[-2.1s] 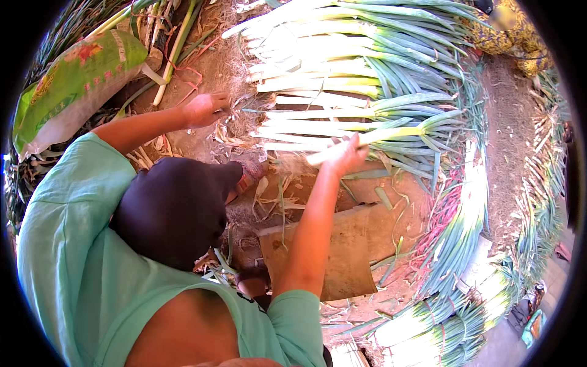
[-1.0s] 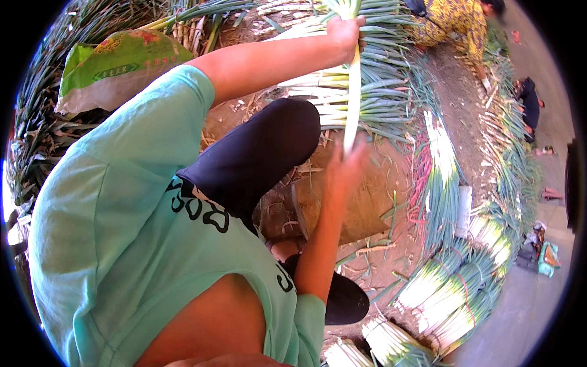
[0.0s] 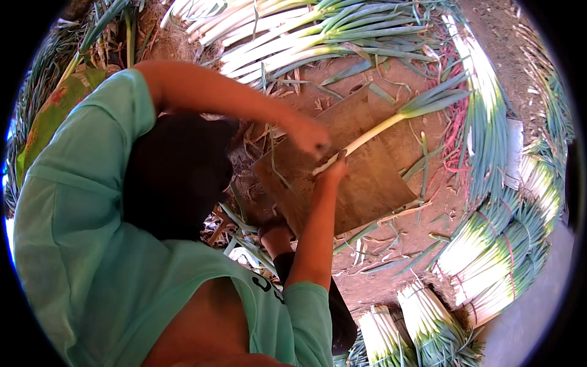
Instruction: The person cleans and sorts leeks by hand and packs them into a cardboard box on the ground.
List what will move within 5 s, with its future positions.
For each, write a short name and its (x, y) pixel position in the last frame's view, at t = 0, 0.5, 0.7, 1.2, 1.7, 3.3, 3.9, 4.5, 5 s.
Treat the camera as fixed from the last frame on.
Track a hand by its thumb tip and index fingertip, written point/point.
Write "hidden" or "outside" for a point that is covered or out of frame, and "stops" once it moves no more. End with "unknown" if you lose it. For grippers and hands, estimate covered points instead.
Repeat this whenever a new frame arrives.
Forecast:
long leek with straight stalk: (390, 123) (379, 120) (380, 121) (357, 123) (359, 122) (355, 118) (353, 112) stops
pair of leeks: hidden hidden hidden hidden hidden (316, 39) (316, 39) (309, 44) (265, 19)
left hand: (317, 159)/(313, 151) (276, 181)/(272, 176) (283, 170)/(281, 166) (277, 164)/(277, 161) (280, 162)/(278, 160) (302, 165)/(306, 161) (284, 52)/(280, 41) (277, 58)/(277, 54) (236, 33)/(247, 25)
right hand: (347, 149)/(341, 151) (342, 147)/(336, 148) (350, 150)/(344, 152) (306, 150)/(307, 154) (305, 150)/(305, 159) (353, 129)/(360, 140) (333, 86)/(335, 85) (293, 55)/(301, 62) (270, 9)/(269, 9)

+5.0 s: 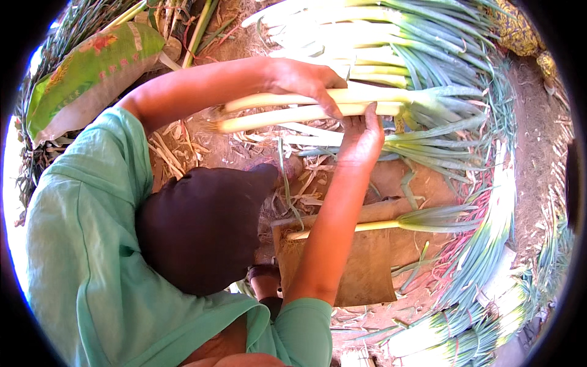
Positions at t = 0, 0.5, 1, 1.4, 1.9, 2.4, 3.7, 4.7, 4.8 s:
long leek with pale stalk: hidden hidden hidden hidden hidden (366, 88) (463, 317) (379, 230) (382, 231)
pair of leeks: (362, 102) (423, 83) (384, 114) (385, 114) (387, 116) (393, 117) hidden hidden hidden
thin wilted leaf strip: hidden hidden (334, 73) (229, 71) hidden hidden hidden hidden hidden
left hand: (337, 119)/(346, 103) (375, 105)/(383, 85) (331, 64)/(340, 53) (238, 74)/(243, 70) (316, 71)/(319, 55) (342, 115)/(331, 106) (391, 273)/(395, 266) (313, 219)/(326, 227) (313, 218)/(325, 225)
right hand: (377, 106)/(373, 97) (414, 88)/(417, 85) (366, 118)/(365, 117) (344, 99)/(355, 94) (331, 106)/(331, 106) (340, 108)/(329, 104) (389, 313)/(396, 310) (317, 229)/(332, 233) (316, 226)/(332, 231)

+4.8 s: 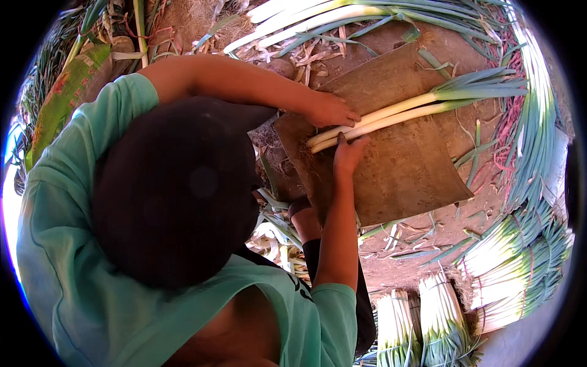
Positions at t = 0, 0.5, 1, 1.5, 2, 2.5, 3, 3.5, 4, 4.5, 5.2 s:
long leek with straight stalk: (415, 103) (413, 102) (413, 100) (412, 101) (416, 100) (415, 106) (440, 107) (434, 115) (443, 102) (425, 105) (417, 105)
long leek with pale stalk: (419, 113) (416, 111) (415, 109) (420, 107) (420, 105) (415, 109) (440, 102) (435, 108) (443, 99) (425, 107) (417, 107)
slender curved leek: hidden hidden hidden hidden hidden hidden outside outside (376, 1) (513, 188) (420, 128)
left hand: (332, 122)/(350, 125) (331, 120)/(353, 123) (331, 119)/(353, 123) (331, 132)/(347, 134) (329, 132)/(348, 138) (335, 138)/(341, 138) (339, 144)/(348, 143) (338, 148)/(352, 146) (337, 142)/(350, 144) (338, 135)/(351, 142) (335, 132)/(347, 139)
right hand: (342, 131)/(363, 133) (365, 128)/(381, 126) (360, 124)/(379, 127) (364, 116)/(380, 129) (405, 96)/(431, 112) (419, 94)/(435, 103) outside outside (376, 43)/(381, 34) (433, 330)/(463, 292) (377, 140)/(398, 154)

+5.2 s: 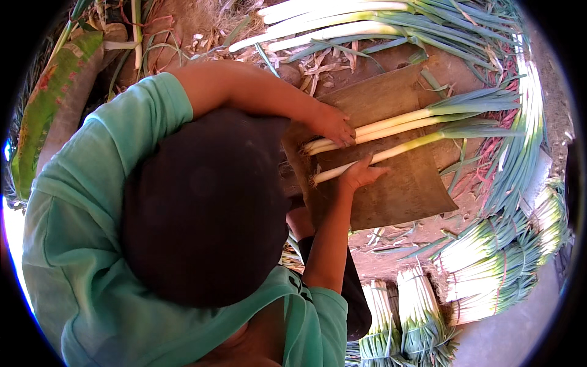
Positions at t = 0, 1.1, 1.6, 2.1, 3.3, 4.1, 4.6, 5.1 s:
long leek with straight stalk: (410, 117) (410, 119) (411, 115) (413, 118) (426, 123) (397, 128) (419, 114) (412, 113)
long leek with pale stalk: (413, 125) (413, 127) (416, 123) (416, 127) (430, 131) (398, 136) (423, 123) (416, 120)
slender curved leek: (413, 144) (415, 135) (420, 131) (419, 135) (435, 134) (397, 143) (426, 130) (419, 128)
thick leek: hidden hidden hidden hidden outside (398, 10) (482, 189) (508, 237)
left hand: (332, 140)/(343, 147) (332, 144)/(341, 147) (325, 148)/(336, 154) (330, 149)/(339, 157) (347, 160)/(355, 164) (344, 150)/(350, 153) (336, 145)/(341, 149) (333, 140)/(342, 148)
right hand: (372, 152)/(389, 165) (351, 148)/(381, 150) (378, 130)/(404, 143) (394, 124)/(400, 129) outside (398, 93)/(401, 79) (394, 324)/(416, 320) (442, 253)/(453, 250)

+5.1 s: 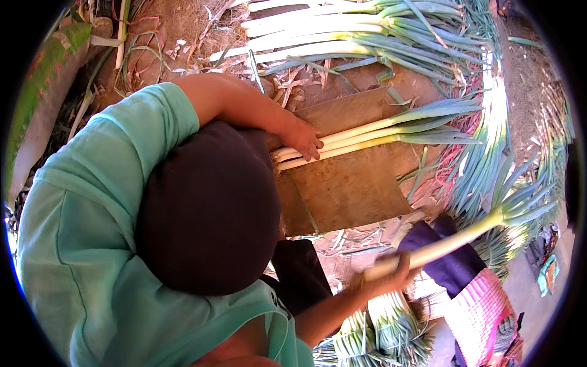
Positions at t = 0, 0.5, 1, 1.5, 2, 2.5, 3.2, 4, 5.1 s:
thick leek: (468, 235) (380, 155) (378, 153) (380, 153) (381, 152) (383, 153) (387, 151) (381, 160) (381, 160)
leek with bushy roots: hidden hidden hidden hidden hidden hidden outside (343, 16) outside
leek with dangling root skin: hidden hidden hidden hidden hidden hidden outside (354, 17) outside
left hand: (301, 150)/(308, 158) (301, 152)/(309, 158) (299, 156)/(305, 159) (298, 153)/(305, 159) (298, 156)/(306, 160) (301, 161)/(305, 161) outside (362, 18)/(337, 18) unknown
right hand: (405, 251)/(416, 248) (311, 166)/(328, 171) (295, 163)/(315, 165) (350, 150)/(364, 161) (352, 153)/(367, 159) (356, 157)/(361, 163) (391, 149)/(392, 147) (302, 31)/(295, 34) (340, 190)/(327, 164)

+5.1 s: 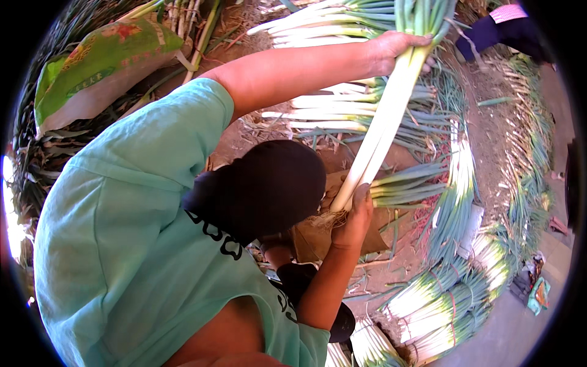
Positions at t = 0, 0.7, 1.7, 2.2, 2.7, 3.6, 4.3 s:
leek with bushy roots: (394, 90) (360, 98) (359, 213) (358, 213) (360, 213) stops
leek with dangling root skin: (406, 92) (370, 102) (361, 217) (364, 223) (361, 219) (364, 215) (372, 225)
left hand: (428, 40)/(428, 52) (386, 58)/(399, 73) (310, 204)/(314, 210) (309, 204)/(314, 209) (310, 204)/(315, 210) (301, 206)/(311, 214) (305, 214)/(311, 220)
right hand: (360, 184)/(350, 178) (321, 158)/(328, 151) (330, 210)/(335, 218) (330, 224)/(341, 230) (323, 215)/(335, 219) (328, 214)/(337, 221) (355, 229)/(353, 230)

